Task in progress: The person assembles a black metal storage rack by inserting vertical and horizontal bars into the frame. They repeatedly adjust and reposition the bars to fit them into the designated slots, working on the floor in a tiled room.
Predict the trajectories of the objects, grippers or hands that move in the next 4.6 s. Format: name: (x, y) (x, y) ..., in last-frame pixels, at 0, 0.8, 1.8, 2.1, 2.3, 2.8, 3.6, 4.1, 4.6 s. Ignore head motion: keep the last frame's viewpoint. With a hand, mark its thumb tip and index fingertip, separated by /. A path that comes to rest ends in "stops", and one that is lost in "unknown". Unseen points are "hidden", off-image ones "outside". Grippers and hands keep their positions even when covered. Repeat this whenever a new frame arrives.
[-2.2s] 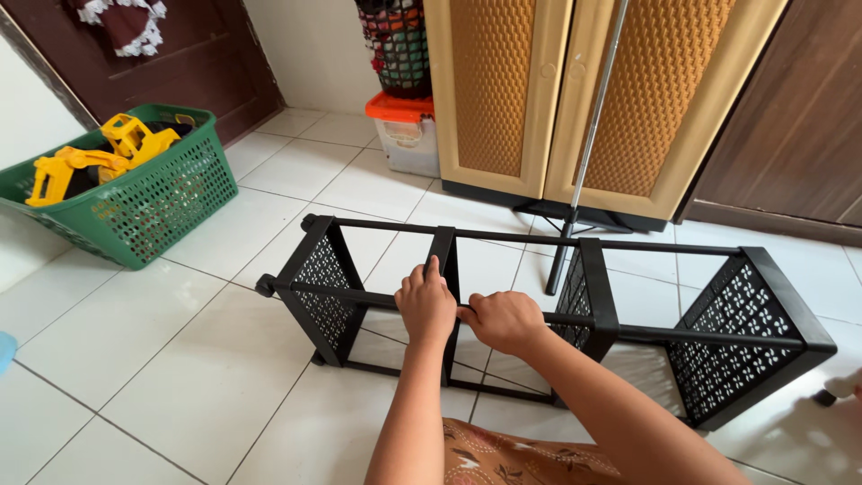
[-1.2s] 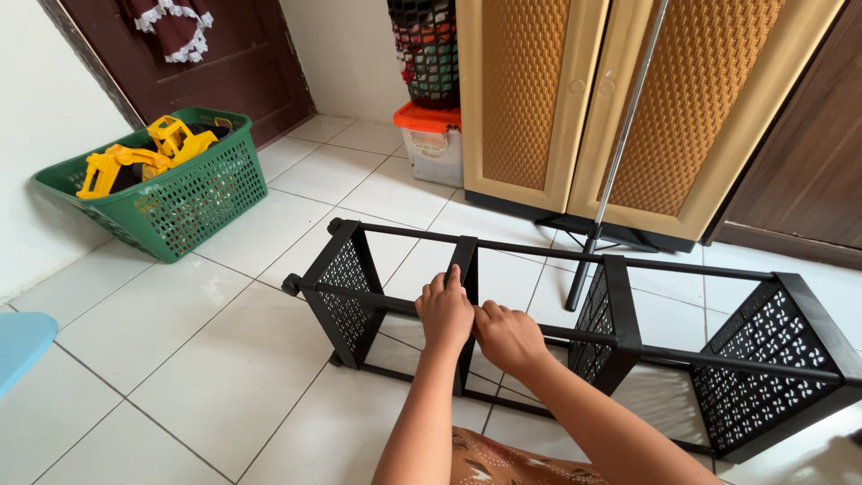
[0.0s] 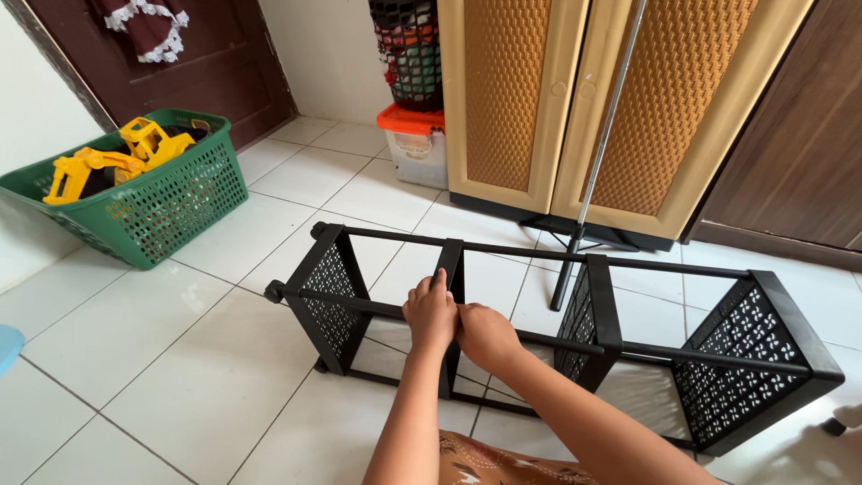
short black rod: (531, 337) (531, 328) (532, 327) (531, 324) (530, 324) (594, 313) (635, 307) (613, 305) (649, 315)
left hand: (447, 294)/(440, 272) (451, 298)/(446, 275) (450, 289)/(445, 275) (448, 290)/(449, 277) (447, 290)/(449, 278) (443, 292)/(446, 279) (547, 306)/(544, 291) (551, 288)/(549, 281) (611, 311)/(601, 296)
right hand: (459, 326)/(460, 322) (462, 324)/(462, 328) (452, 325)/(460, 320) (449, 324)/(462, 321) (448, 324)/(463, 324) (501, 305)/(518, 308) (576, 313)/(579, 300) (622, 312)/(625, 301) (648, 323)/(650, 309)

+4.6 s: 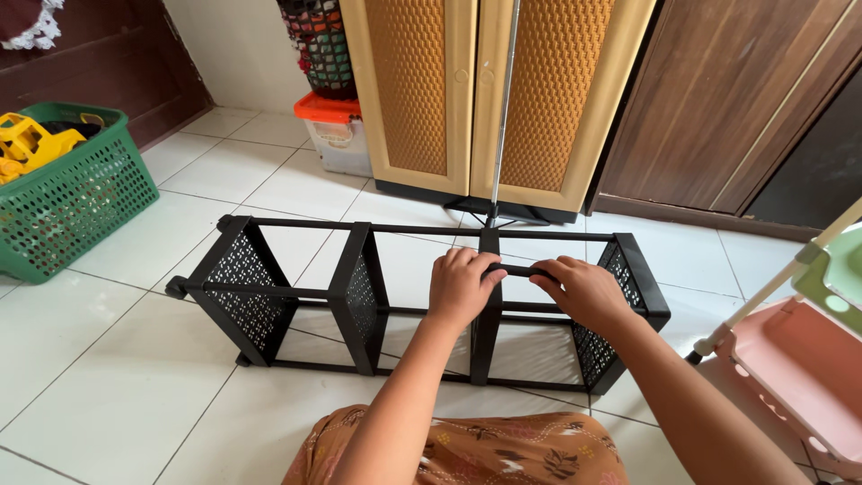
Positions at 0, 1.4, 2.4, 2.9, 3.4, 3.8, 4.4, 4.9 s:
black tiered storage rack: (424, 302) (424, 302) (424, 302) (424, 302) (424, 302) (424, 302) (384, 284) (311, 287)
short black rod: (523, 271) (765, 303) outside outside (852, 342) outside outside hidden
short black rod: (566, 310) (566, 310) (566, 310) (566, 310) (566, 310) (566, 310) (515, 288) (450, 265)
left hand: (505, 273)/(496, 261) (642, 299)/(642, 276) (837, 320)/outside (844, 354)/(850, 356) (756, 326)/(783, 324) (577, 274)/(582, 272) (510, 297)/(483, 292) (435, 279)/(409, 283)
right hand: (535, 280)/(538, 268) (734, 333)/(759, 303) outside outside outside/(849, 361) (634, 290)/(630, 271) (511, 300)/(513, 289) (491, 288)/(494, 242)

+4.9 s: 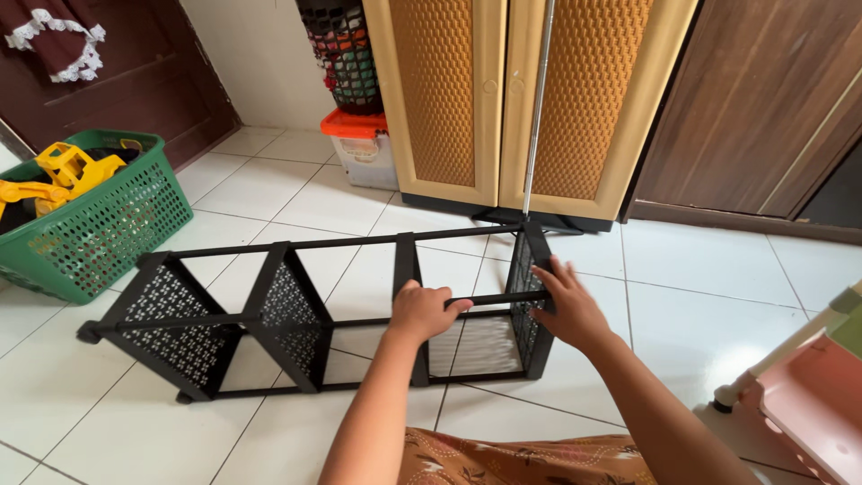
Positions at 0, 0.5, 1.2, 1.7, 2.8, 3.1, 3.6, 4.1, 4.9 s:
black tiered storage rack: (347, 318) (338, 312) (336, 309) (344, 318) (337, 334) (335, 333) (332, 333) (331, 333) (324, 334)
short black rod: (488, 299) (472, 293) (469, 288) (486, 328) stops
left hand: (470, 305)/(444, 308) (537, 299)/(523, 299) (545, 298)/(533, 297) (491, 273)/(479, 279) (529, 279)/(523, 275) (531, 273)/(527, 273) (534, 278)/(526, 281) (541, 278)/(523, 279) (504, 271)/(495, 271)
right hand: (530, 314)/(532, 267) (539, 306)/(527, 266) (545, 307)/(528, 268) (546, 338)/(542, 296) (535, 298)/(548, 260) (536, 292)/(535, 267) (533, 296)/(535, 272) (534, 295)/(531, 272) (519, 294)/(517, 273)

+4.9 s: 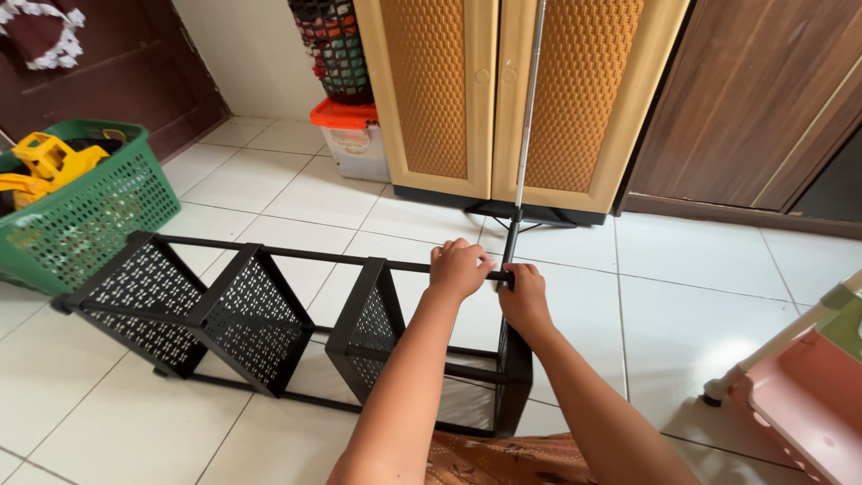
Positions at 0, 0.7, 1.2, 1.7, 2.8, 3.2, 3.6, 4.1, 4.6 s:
black tiered storage rack: (310, 330) (317, 301) (316, 279) (306, 270) (301, 261) (303, 260) (309, 257) (303, 262) (298, 261)
left hand: (493, 265)/(484, 265) (449, 284)/(440, 268) (450, 270)/(450, 280) (402, 270)/(404, 281) (399, 265)/(404, 267) (400, 265)/(406, 268) (395, 264)/(400, 265) (392, 305)/(389, 327) (381, 311)/(377, 333)
right hand: (508, 289)/(507, 267) (492, 292)/(497, 270) (456, 292)/(473, 277) (404, 310)/(421, 292) (400, 286)/(410, 288) (403, 287)/(412, 288) (402, 293)/(405, 293) (394, 271)/(394, 293) (372, 258)/(379, 278)

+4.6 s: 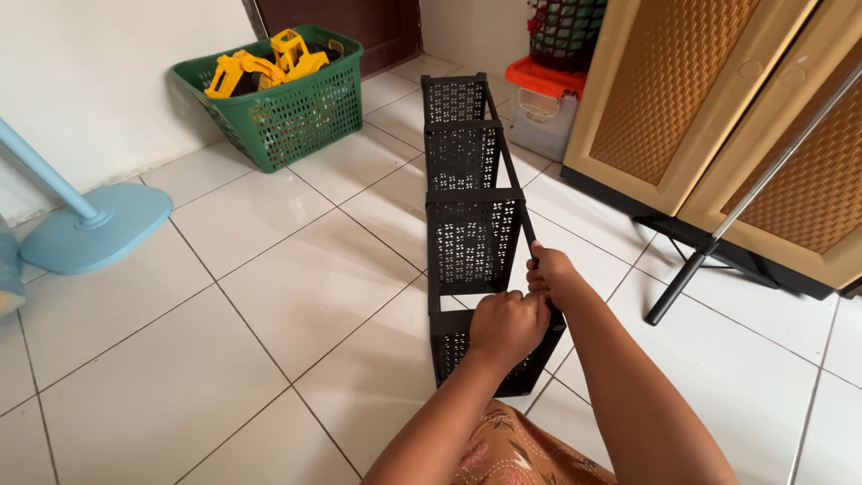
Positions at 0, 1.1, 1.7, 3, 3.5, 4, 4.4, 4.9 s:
black tiered storage rack: (471, 218) (481, 227) (537, 245) (590, 330) (587, 328) (585, 321) stops
short black rod: (434, 260) (449, 259) (564, 297) (800, 440) (806, 446) (804, 431) stops
left hand: (543, 301)/(530, 320) (457, 273)/(466, 287) (578, 297)/(562, 337) (770, 426)/(725, 404) (655, 316)/(633, 305) (664, 312)/(652, 286) stops
right hand: (534, 242)/(534, 264) (545, 288)/(570, 282) (673, 325)/(680, 280) (767, 391)/(760, 374) (677, 391)/(687, 368) (676, 379)/(684, 367) (676, 375)/(678, 375) (660, 373)/(661, 367)

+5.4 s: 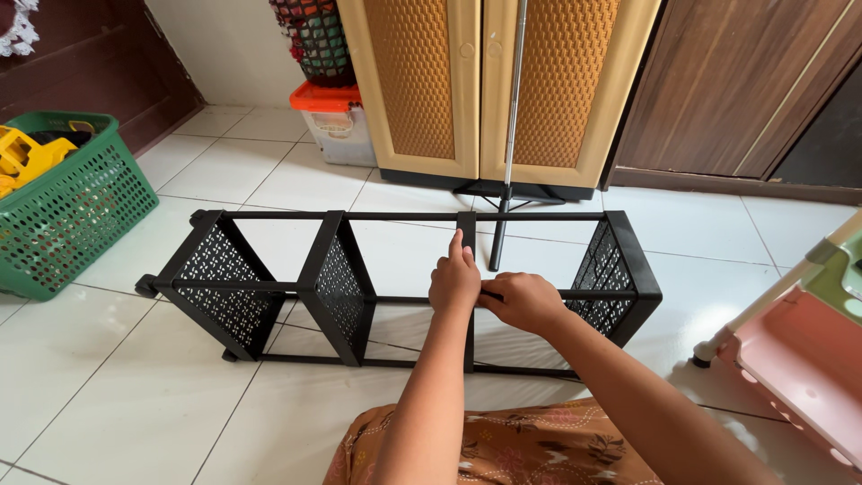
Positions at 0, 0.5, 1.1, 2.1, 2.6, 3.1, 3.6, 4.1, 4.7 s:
black tiered storage rack: (399, 288) (399, 288) (400, 289) (398, 287) (396, 288) (396, 288) (392, 295) (355, 299) (357, 293)
short black rod: (555, 294) (556, 295) (558, 295) (547, 282) (490, 248) (479, 188) (465, 237) (408, 245) (413, 244)
left hand: (468, 250)/(458, 234) (468, 250)/(458, 234) (467, 249)/(458, 233) (461, 249)/(455, 233) (487, 265)/(473, 241) (488, 219)/(483, 239) (454, 259)/(447, 257) (416, 268)/(396, 269) (426, 238)/(411, 250)
right hand: (478, 302)/(478, 296) (477, 301)/(480, 292) (475, 302)/(500, 299) (476, 278)/(480, 266) (470, 249)/(472, 224) (528, 213)/(536, 192) (554, 244)/(559, 211) (507, 256)/(524, 242) (483, 244)/(489, 238)

